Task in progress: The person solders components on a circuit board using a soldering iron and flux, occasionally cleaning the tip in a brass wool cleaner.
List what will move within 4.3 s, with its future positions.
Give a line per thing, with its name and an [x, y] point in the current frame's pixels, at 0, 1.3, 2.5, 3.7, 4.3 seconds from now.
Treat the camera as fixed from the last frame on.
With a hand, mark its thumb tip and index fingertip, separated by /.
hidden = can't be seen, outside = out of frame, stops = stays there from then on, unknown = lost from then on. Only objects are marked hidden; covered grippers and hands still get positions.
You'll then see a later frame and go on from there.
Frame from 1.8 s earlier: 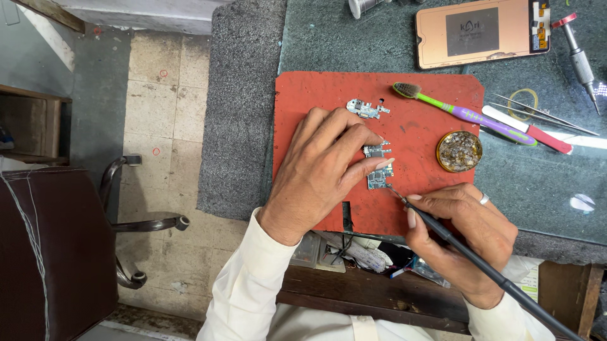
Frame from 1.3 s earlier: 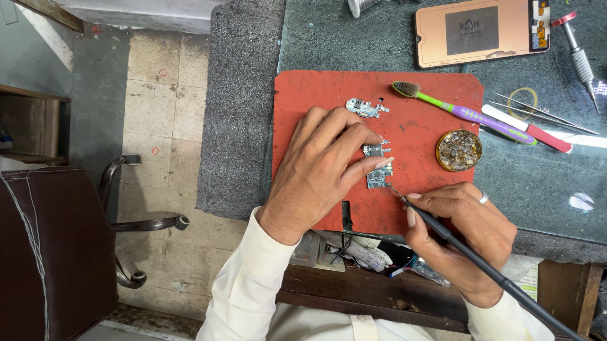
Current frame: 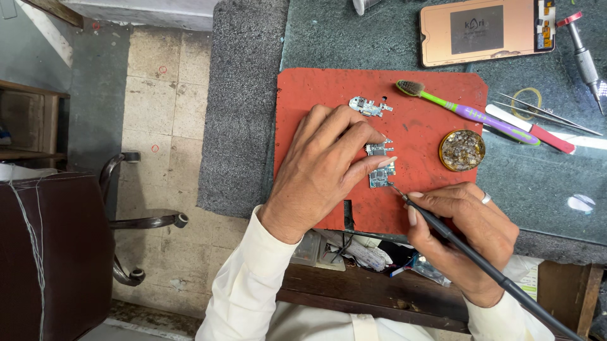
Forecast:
black soldering iron: [456, 242] [454, 239] [448, 239] [446, 236] [434, 240]
right hand: [411, 209]/[422, 199] [411, 204]/[418, 191] [409, 206]/[414, 195] [407, 204]/[412, 195] [402, 204]/[409, 196]

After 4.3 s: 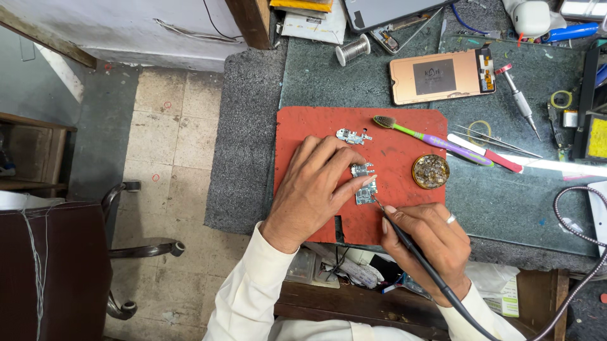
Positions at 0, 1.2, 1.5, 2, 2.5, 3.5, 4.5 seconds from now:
black soldering iron: [415, 250] [411, 253] [411, 254] [413, 252] [425, 254] [438, 273] [469, 212]
left hand: [369, 182]/[359, 166] [371, 181]/[356, 164] [369, 180]/[356, 162] [370, 181]/[355, 162] [371, 181]/[356, 161] [370, 196]/[357, 169] [361, 194]/[372, 154]
right hand: [387, 219]/[391, 211] [386, 217]/[390, 212] [386, 217]/[390, 211] [388, 218]/[391, 212] [401, 216]/[406, 213] [416, 242]/[421, 235] [441, 180]/[447, 175]

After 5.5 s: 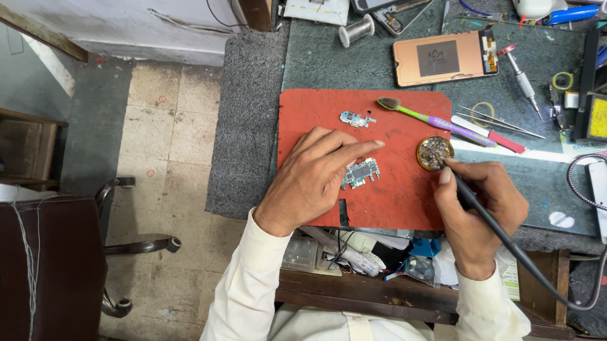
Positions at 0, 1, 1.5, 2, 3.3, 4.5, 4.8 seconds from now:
black soldering iron: [471, 200] [411, 232] [414, 235] [421, 237] stops
dark green circuit board: [359, 173] [365, 171] [365, 171] [372, 177] stops
left hand: [348, 162]/[377, 144] [358, 193]/[350, 160] [359, 192]/[346, 167] [369, 214]/[353, 185] [370, 186]/[366, 160] [369, 183]/[372, 157] [369, 183]/[371, 157]
right hand: [446, 171]/[452, 174] [386, 205]/[395, 201] [390, 208]/[399, 198] [396, 208]/[405, 201] [401, 210]/[405, 201] [390, 209]/[400, 198] [390, 210]/[398, 198]

